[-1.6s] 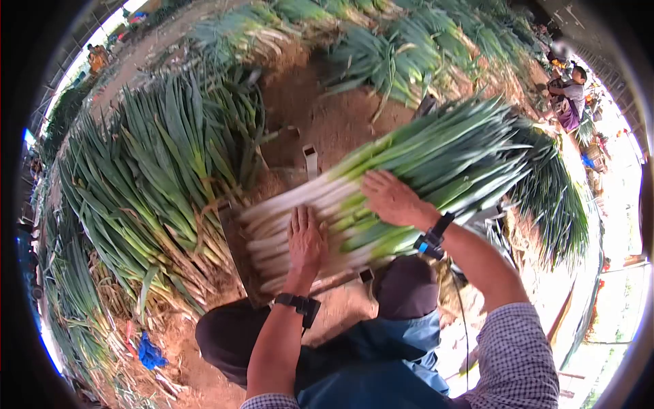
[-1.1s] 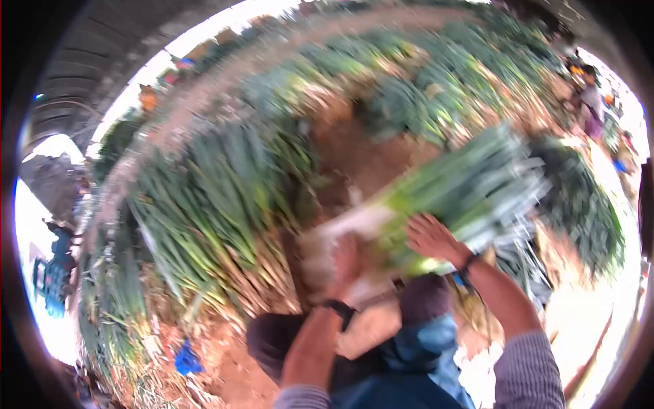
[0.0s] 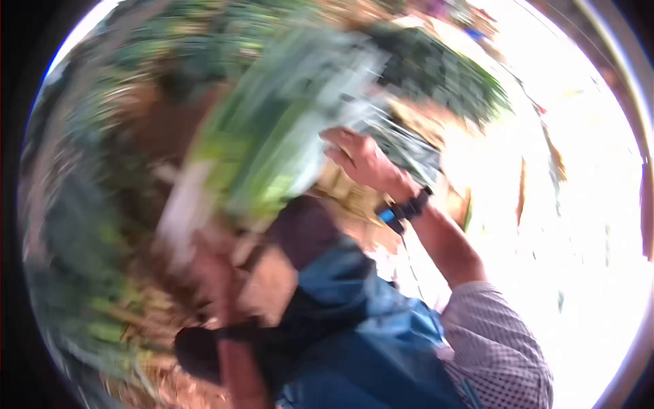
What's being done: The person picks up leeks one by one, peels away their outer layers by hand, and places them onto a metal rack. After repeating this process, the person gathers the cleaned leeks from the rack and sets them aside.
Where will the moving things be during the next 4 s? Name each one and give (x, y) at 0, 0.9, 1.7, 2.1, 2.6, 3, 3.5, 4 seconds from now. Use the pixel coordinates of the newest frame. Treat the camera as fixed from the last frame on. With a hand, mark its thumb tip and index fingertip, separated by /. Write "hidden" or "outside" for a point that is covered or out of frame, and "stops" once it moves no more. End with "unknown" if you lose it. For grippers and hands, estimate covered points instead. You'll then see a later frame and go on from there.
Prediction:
peeled leek: hidden (462, 262) (516, 214) (449, 177) (375, 144) (362, 151) stops
pair of peeled leeks: hidden (465, 267) (515, 219) (454, 180) (384, 145) (371, 148) stops
left hand: (221, 243)/(206, 231) (211, 262)/(199, 249) (223, 263)/(210, 254) (208, 310)/(196, 298) (199, 379)/(180, 365) (193, 395)/(176, 387) (160, 404)/(133, 404) (164, 390)/(141, 389)
right hand: (337, 157)/(333, 143) (441, 310)/(447, 313) (496, 242)/(497, 228) (445, 178)/(443, 164) (334, 190)/(334, 171) (328, 196)/(331, 180) (333, 199)/(336, 182) (339, 195)/(343, 180)

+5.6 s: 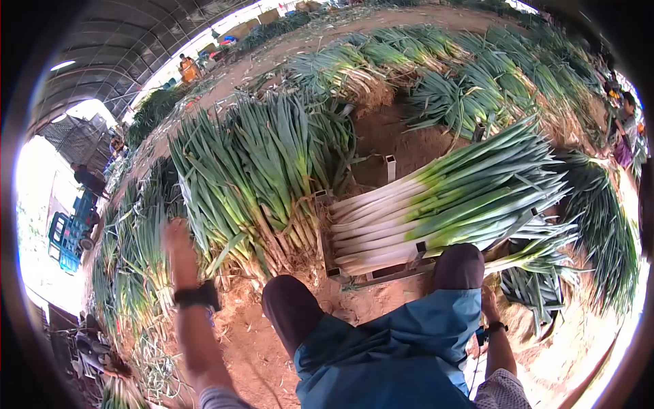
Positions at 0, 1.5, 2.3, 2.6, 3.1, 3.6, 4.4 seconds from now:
peeled leek: (519, 257) (525, 257) (551, 241) (518, 251) (530, 260) (522, 113) (439, 189)
left hand: (170, 220)/(172, 209) (376, 321)/(373, 306) (407, 309)/(411, 293) (493, 281)/(508, 257) (437, 256)/(434, 240) (375, 198)/(378, 181) (373, 222)/(366, 207)
right hand: (474, 296)/(479, 286) (486, 268)/(486, 259) (547, 247)/(547, 240) (497, 258)/(496, 241) (534, 265)/(535, 255) (544, 105)/(532, 93) (442, 196)/(440, 188)

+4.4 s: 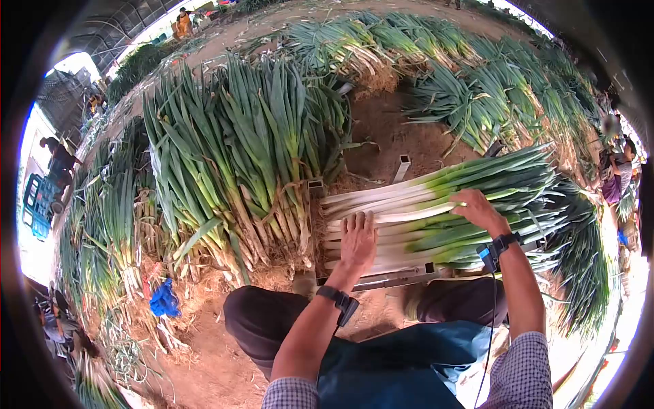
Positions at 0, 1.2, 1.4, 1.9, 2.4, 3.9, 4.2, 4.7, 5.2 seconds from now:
peeled leek: (455, 206) (431, 216) (429, 214) hidden hidden hidden hidden hidden hidden
pair of peeled leeks: (509, 279) (509, 279) (509, 279) (509, 279) (509, 279) (613, 216) (543, 185) (490, 204) (474, 203)
left hand: (376, 230)/(371, 212) (361, 224)/(342, 212) (363, 224)/(344, 212) (363, 251)/(353, 227) (347, 256)/(352, 220) (400, 224)/(397, 197) (426, 242)/(428, 198) (369, 246)/(373, 234) (373, 259)/(357, 229)
right hand: (455, 212)/(453, 202) (422, 220)/(428, 216) (423, 219)/(428, 213) (527, 290)/(526, 286) (492, 307)/(486, 308) (600, 212)/(607, 197) (505, 189)/(520, 167) (482, 225)/(489, 213) (485, 208)/(481, 203)

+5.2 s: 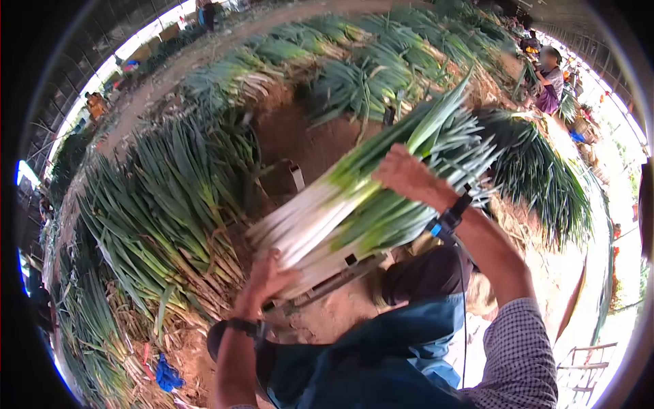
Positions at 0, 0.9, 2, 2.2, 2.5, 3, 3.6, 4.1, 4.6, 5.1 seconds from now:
pair of peeled leeks: (368, 182) (358, 215) (349, 212) (348, 216) (351, 206) hidden hidden hidden hidden hidden
left hand: (297, 272)/(276, 250) (322, 249)/(298, 225) (306, 257)/(296, 238) (313, 256)/(295, 235) (314, 242)/(296, 221) (313, 245)/(300, 229) (315, 246)/(301, 229) (313, 244)/(301, 226) (303, 252)/(303, 228) (178, 369)/(173, 367)
right hand: (385, 181)/(378, 178) (366, 220)/(364, 216) (357, 218)/(352, 211) (352, 222)/(349, 213) (361, 208)/(356, 199) (353, 187)/(364, 179) (391, 162)/(400, 162) (374, 165)/(379, 154) (381, 182)/(375, 169) (397, 155)/(394, 152)

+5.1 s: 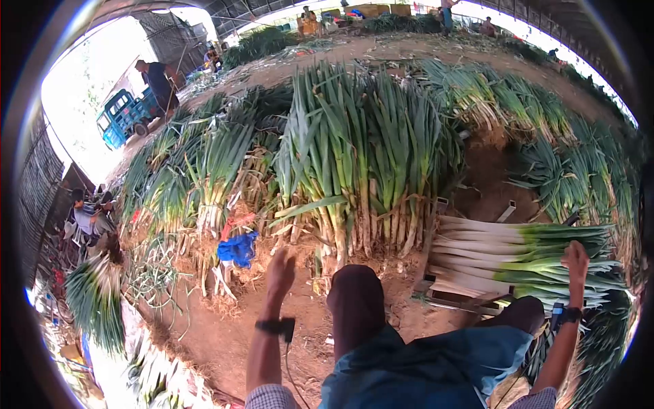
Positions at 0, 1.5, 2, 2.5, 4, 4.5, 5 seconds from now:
left hand: (292, 256)/(285, 251) (455, 281)/(447, 283) (436, 279)/(429, 280) (402, 275)/(395, 277) (313, 312)/(311, 314) (279, 293)/(278, 297) (312, 221)/(312, 216)
right hand: (572, 247)/(569, 243) (422, 308)/(424, 308) (406, 333)/(409, 336) (418, 339)/(421, 344) (502, 265)/(499, 255) (594, 315)/(591, 310) (561, 198)/(568, 180)

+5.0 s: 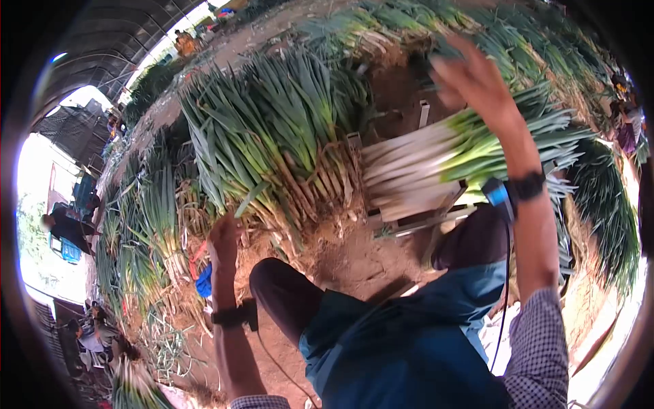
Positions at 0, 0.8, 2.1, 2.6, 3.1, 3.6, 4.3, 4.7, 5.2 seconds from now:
large leek with long leaves: hidden (285, 152) (248, 123) (271, 141) (273, 152) (278, 149) (339, 79) (370, 47) (249, 86)
outer leek leaf: hidden hidden hidden hidden hidden (233, 206) (221, 231) (220, 235) (215, 228)
left hand: (232, 219)/(233, 214) (328, 214)/(328, 224) (285, 259)/(283, 249) (302, 215)/(302, 210) (274, 195)/(283, 189) (276, 201)/(286, 199) (277, 232)/(286, 242) (277, 240)/(261, 234) (295, 204)/(291, 204)
right hand: (437, 61)/(445, 43) (345, 206)/(349, 202) (221, 120)/(220, 126) (247, 157)/(246, 148) (257, 175)/(256, 160) (262, 149)/(255, 141) (309, 63)/(317, 66) (324, 51)/(315, 38) (252, 178)/(258, 179)

